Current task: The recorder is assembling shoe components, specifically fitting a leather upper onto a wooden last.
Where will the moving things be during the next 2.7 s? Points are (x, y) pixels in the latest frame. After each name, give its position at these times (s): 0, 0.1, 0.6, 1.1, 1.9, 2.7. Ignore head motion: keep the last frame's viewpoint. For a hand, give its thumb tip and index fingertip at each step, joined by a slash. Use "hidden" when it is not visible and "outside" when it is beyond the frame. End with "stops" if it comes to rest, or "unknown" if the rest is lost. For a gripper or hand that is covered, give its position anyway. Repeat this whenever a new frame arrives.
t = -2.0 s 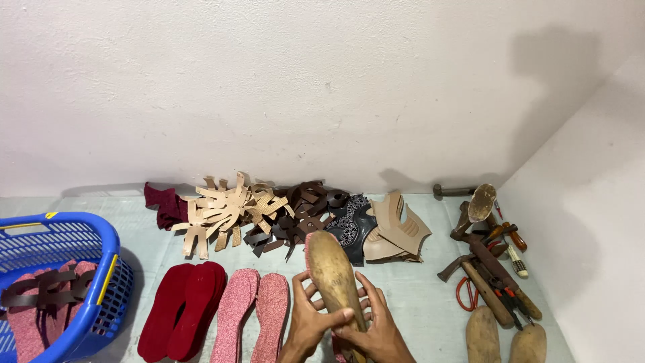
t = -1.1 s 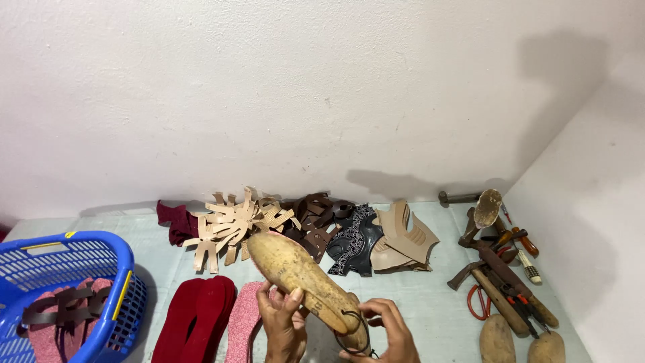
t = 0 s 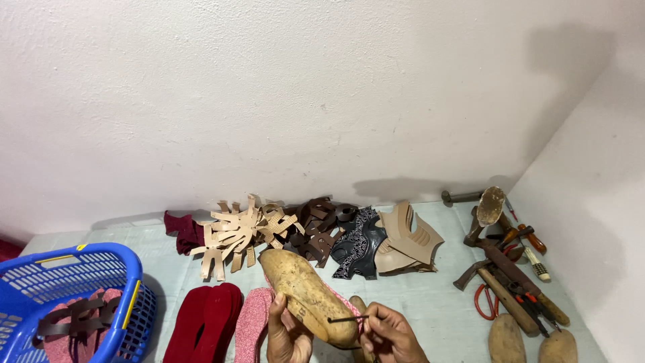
wooden shoe last with pink insole: (310, 299) (308, 297) (320, 307) (298, 311) (263, 331) (258, 295)
left hand: (277, 296)/(293, 280) (276, 296)/(292, 282) (294, 307)/(303, 291) (293, 337)/(268, 307) (252, 351)/(248, 314) (246, 311)/(253, 280)
right hand: (373, 318)/(369, 326) (374, 317)/(369, 325) (366, 308)/(361, 312) (352, 324)/(348, 328) (256, 321)/(279, 287) (288, 259)/(304, 248)

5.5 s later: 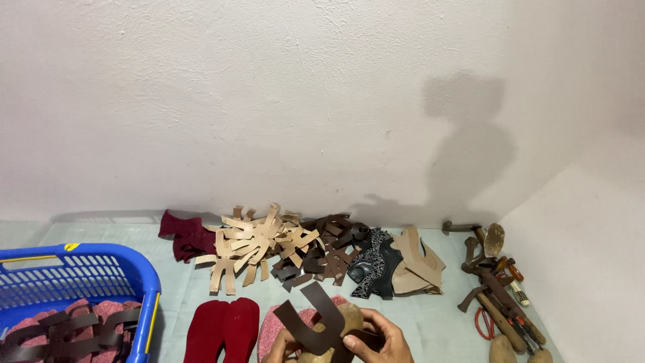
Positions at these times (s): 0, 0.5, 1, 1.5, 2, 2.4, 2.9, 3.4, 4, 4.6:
wooden shoe last with pink insole: (333, 341) (336, 336) (337, 340) (337, 342) (337, 343) (347, 344) (352, 345) (348, 350) (347, 352) (344, 343)
dark brown leather upper: (324, 329) (332, 323) (335, 321) (338, 329) (335, 333) (332, 341) (333, 349) (328, 352) (330, 356) (341, 357)
right hand: (349, 334)/(352, 313) (352, 326)/(353, 304) (356, 324)/(364, 294) (357, 328)/(351, 306) (355, 331)/(352, 308) (358, 342)/(355, 318) (362, 350)/(359, 323) (358, 358)/(353, 328) (361, 360)/(352, 329) (352, 346)/(343, 317)

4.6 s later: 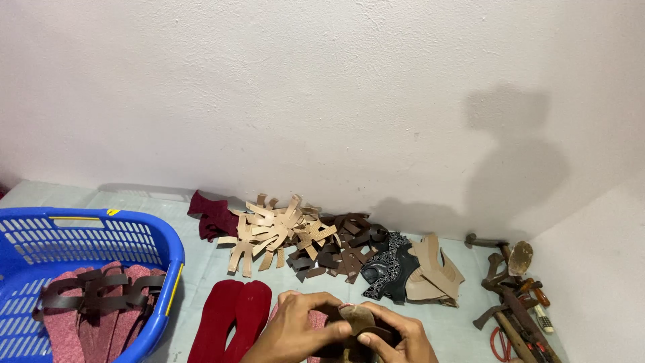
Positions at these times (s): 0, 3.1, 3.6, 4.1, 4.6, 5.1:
wooden shoe last with pink insole: (355, 333) (333, 362) (334, 333) (332, 336) (329, 336) (325, 341)
dark brown leather upper: (351, 346) outside (341, 327) (335, 329) (332, 332) (325, 337)
left hand: (348, 328)/(339, 313) outside (326, 315)/(321, 302) (320, 311)/(325, 315) (326, 322)/(323, 311) (317, 327)/(313, 311)
right hand: (362, 337)/(356, 309) (367, 362)/(367, 359) (329, 343)/(365, 283) (327, 353)/(340, 300) (322, 359)/(338, 290) (349, 334)/(360, 326)

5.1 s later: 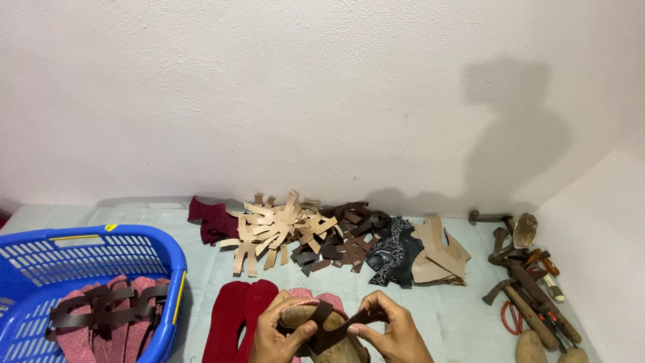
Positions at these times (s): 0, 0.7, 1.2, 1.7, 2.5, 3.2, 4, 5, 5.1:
wooden shoe last with pink insole: (328, 335) (321, 335) (342, 360) outside (331, 340) (342, 359) (344, 362) (323, 285) (321, 286)
dark brown leather upper: (328, 331) (322, 336) (362, 354) (350, 361) (320, 325) (322, 351) (323, 357) (328, 342) (329, 340)
left hand: (317, 323)/(314, 307) (312, 338)/(306, 308) (306, 358)/(317, 357) (303, 359)/outside (310, 323)/(307, 312) outside/(318, 327) outside/(328, 335) (308, 336)/(322, 304) (307, 332)/(318, 302)
right hand: (351, 326)/(362, 317) (376, 333)/(382, 329) (365, 346)/(368, 342) (348, 359)/(349, 352) (336, 353)/(345, 307) outside/(339, 327) outside/(336, 328) (359, 332)/(356, 338) (359, 331)/(357, 341)

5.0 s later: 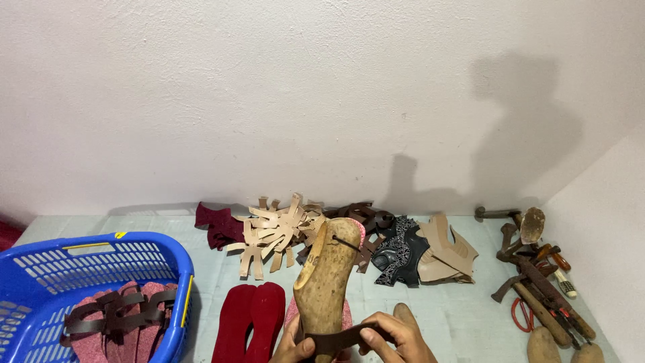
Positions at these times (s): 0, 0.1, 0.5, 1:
wooden shoe last with pink insole: (326, 285) (324, 286) (323, 283) (342, 299)
dark brown leather upper: (333, 341) (333, 339) (334, 335) (333, 359)
black elastic band: (346, 243) (344, 242) (342, 238) (367, 262)
left hand: (311, 335)/(326, 304) (310, 332)/(322, 303) (307, 329)/(319, 302) (324, 355)/(319, 304)

